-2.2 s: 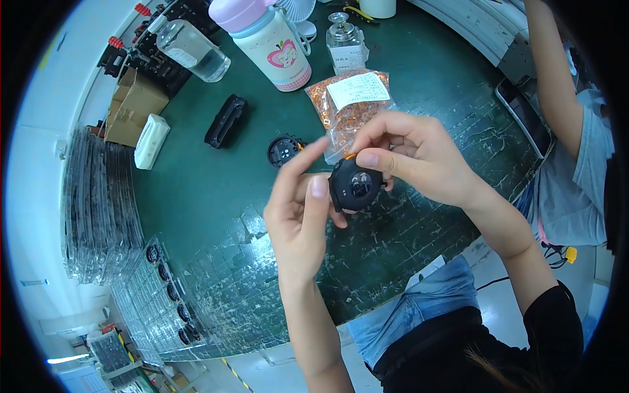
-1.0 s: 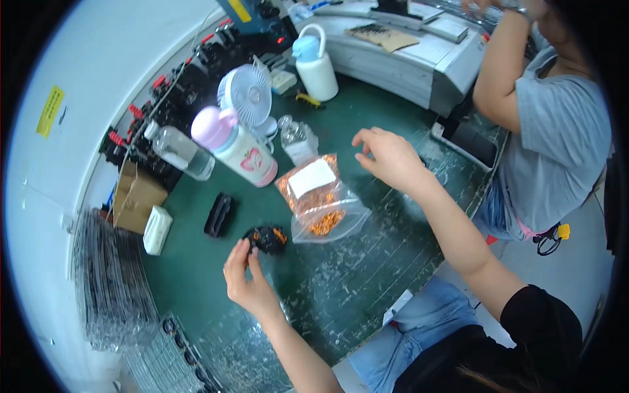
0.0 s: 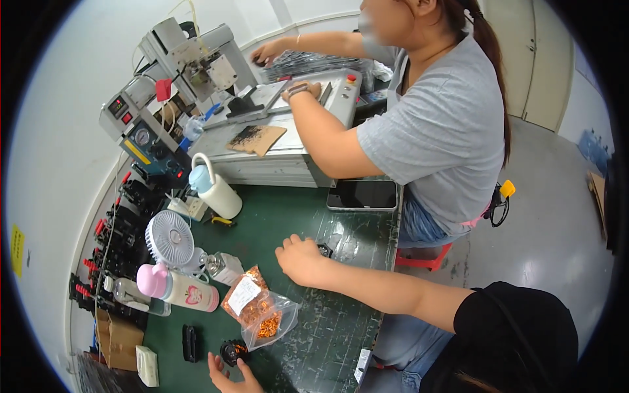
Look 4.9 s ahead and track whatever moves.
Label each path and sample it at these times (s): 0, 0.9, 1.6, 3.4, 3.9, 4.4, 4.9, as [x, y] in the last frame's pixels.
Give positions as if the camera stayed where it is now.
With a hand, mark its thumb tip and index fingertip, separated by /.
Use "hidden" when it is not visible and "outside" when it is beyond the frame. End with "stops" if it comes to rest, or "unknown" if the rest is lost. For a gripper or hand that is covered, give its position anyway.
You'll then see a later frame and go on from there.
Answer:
black watch case: [323, 252] hidden [266, 353] [252, 359] stops
small orange button: hidden hidden hidden [260, 336] [258, 356] stops
left hand: [237, 361]/[211, 355] [247, 359]/[205, 360] [275, 340]/[244, 339] [237, 354]/[234, 341] [243, 354]/[236, 343] stops
right hand: [291, 266]/[287, 256] [293, 271]/[288, 268] [255, 338]/[252, 339] [273, 332]/[266, 328] [264, 353]/[256, 349] [266, 354]/[257, 350] [269, 357]/[262, 352]

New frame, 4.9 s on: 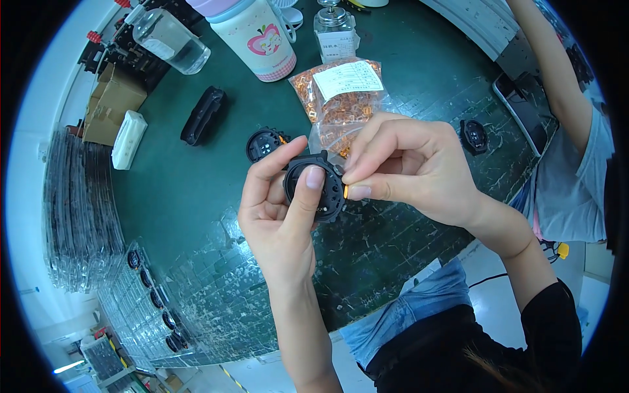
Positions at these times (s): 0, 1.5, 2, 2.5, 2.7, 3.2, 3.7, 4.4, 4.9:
black watch case: [316, 187] [317, 195] [335, 198] [339, 199] [333, 209] [234, 176] [262, 145] stops
black watch case: [474, 137] [474, 137] [474, 137] [474, 137] [474, 137] [471, 124] [468, 111] [393, 134] [356, 159]
small orange button: [346, 192] [350, 199] [328, 183] [284, 173] [272, 170] [241, 163] hidden hidden hidden
left hand: [314, 170]/[292, 142] [324, 180]/[294, 150] [337, 185]/[369, 180] [339, 182]/[370, 186] [328, 179]/[364, 183] [214, 168]/[220, 161] [241, 147]/[237, 140] [351, 169]/[329, 141] [345, 178]/[332, 150]
right hand: [359, 197]/[359, 180] [359, 205]/[368, 182] [354, 201]/[338, 162] [356, 198]/[340, 182] [354, 201]/[339, 183] [463, 125]/[469, 106] [467, 127]/[462, 103] [404, 117]/[400, 102] [372, 143]/[373, 127]

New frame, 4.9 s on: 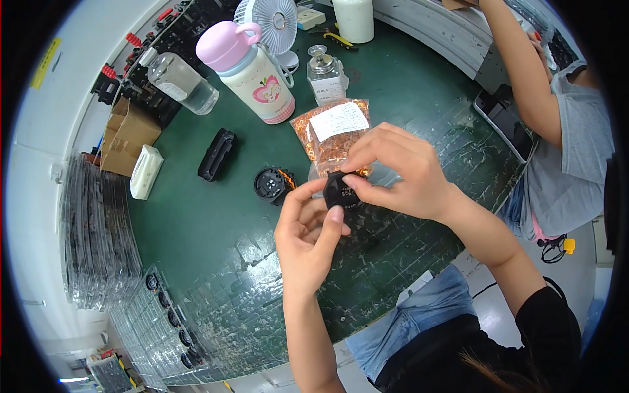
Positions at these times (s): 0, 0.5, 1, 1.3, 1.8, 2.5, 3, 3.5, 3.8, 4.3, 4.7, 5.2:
black watch case: [342, 193] [270, 204] [278, 205] [297, 206] [315, 209] [314, 211] [309, 214] [308, 216] [310, 217] [321, 224] [317, 220] [306, 210]
small orange button: hidden hidden hidden [335, 189] [333, 208] [332, 212] [333, 213] [334, 216] [333, 217] [319, 220] [324, 220] hidden
left hand: [337, 207]/[325, 185] [257, 203]/[262, 188] [267, 200]/[276, 183] [287, 193]/[293, 175] [299, 189]/[304, 180] [302, 191]/[304, 181] [300, 192]/[302, 181] [298, 196]/[297, 184] [301, 196]/[300, 185] [322, 206]/[331, 200] [293, 196]/[301, 192] [291, 201]/[287, 201]
right hand: [356, 177]/[354, 165] [361, 183]/[361, 176] [360, 182]/[361, 174] [352, 190]/[348, 180] [344, 209]/[339, 199] [342, 213]/[336, 202] [341, 218]/[342, 207] [338, 215]/[341, 205] [337, 216]/[337, 211] [338, 243]/[348, 227] [345, 196]/[346, 213] [355, 162]/[347, 192]

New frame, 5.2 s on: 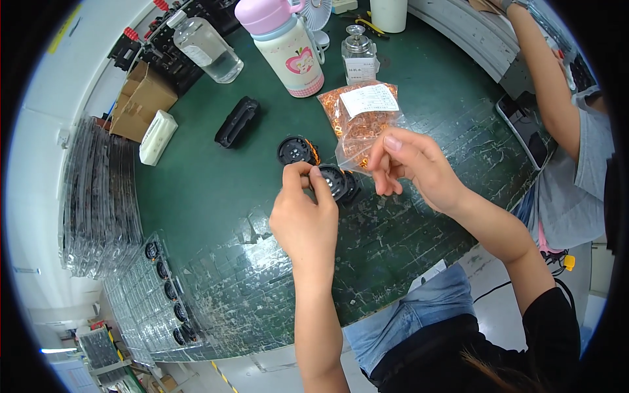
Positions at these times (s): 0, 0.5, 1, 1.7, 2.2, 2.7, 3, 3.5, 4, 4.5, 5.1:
stack of black watch cases: [300, 155] [300, 155] [300, 155] [301, 149] [300, 155] [171, 323] [172, 346] [186, 351] [217, 343] [196, 324] [211, 306]
clear plastic compartment tray: [154, 299] [154, 299] [154, 299] [154, 299] [154, 299] [154, 299] [159, 300] [188, 287] [204, 280] [202, 273] [202, 273]
left hand: [314, 173]/[310, 173] [337, 178]/[319, 182] [361, 205]/[332, 184] [318, 150]/[284, 141] [311, 167]/[296, 135] [186, 315]/[164, 312] [181, 341]/[163, 342] [200, 347]/[181, 342] [229, 343]/[217, 329] [209, 327]/[194, 311] [225, 313]/[212, 291]
right hand: [389, 137]/[376, 168] [387, 141]/[378, 166] [382, 141]/[377, 164] [398, 109]/[390, 127] [399, 106]/[389, 123] [319, 287]/[312, 284] [213, 324]/[190, 311] [271, 314]/[244, 293] [304, 318]/[275, 311] [302, 318]/[280, 311] [299, 315]/[278, 311]

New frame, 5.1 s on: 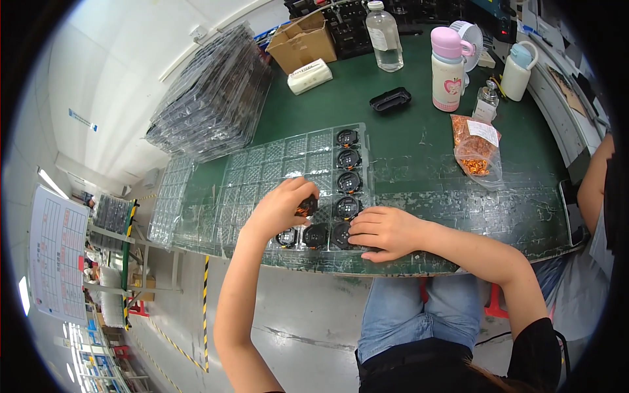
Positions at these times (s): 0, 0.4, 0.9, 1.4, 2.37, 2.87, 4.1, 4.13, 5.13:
stack of black watch cases: [306, 205] [310, 198] [314, 181] [299, 175] [292, 167] [313, 151] hidden hidden hidden
left hand: [305, 223]/[312, 197] [310, 217]/[319, 188] [314, 202]/[323, 171] [304, 197]/[309, 167] [296, 185]/[295, 156] [319, 172]/[320, 143] [275, 179]/[269, 167] [274, 184]/[268, 174] [285, 176]/[279, 172]

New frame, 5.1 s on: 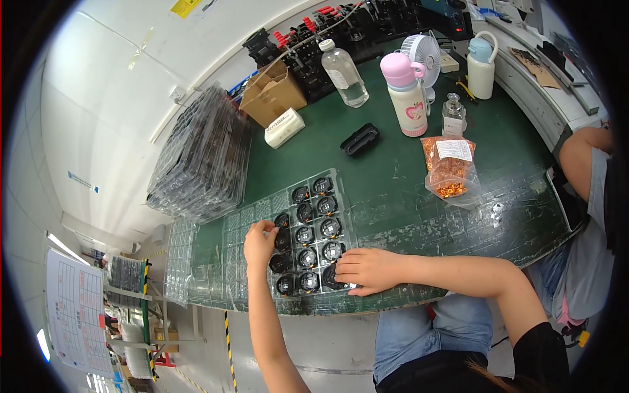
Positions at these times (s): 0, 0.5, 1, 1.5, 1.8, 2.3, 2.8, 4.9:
left hand: [277, 231]/[272, 228] [278, 216]/[275, 210] [294, 209]/[291, 203] [275, 269]/[272, 257] [275, 257]/[265, 236] [480, 231]/[475, 193] [414, 337]/[422, 392] [503, 264]/[471, 243]
right hand: [352, 292]/[342, 278] [352, 292]/[342, 278] [352, 293]/[342, 278] [352, 292]/[344, 278] [339, 273]/[333, 261] [449, 99]/[443, 93] [478, 99]/[475, 90] [464, 103]/[463, 99]

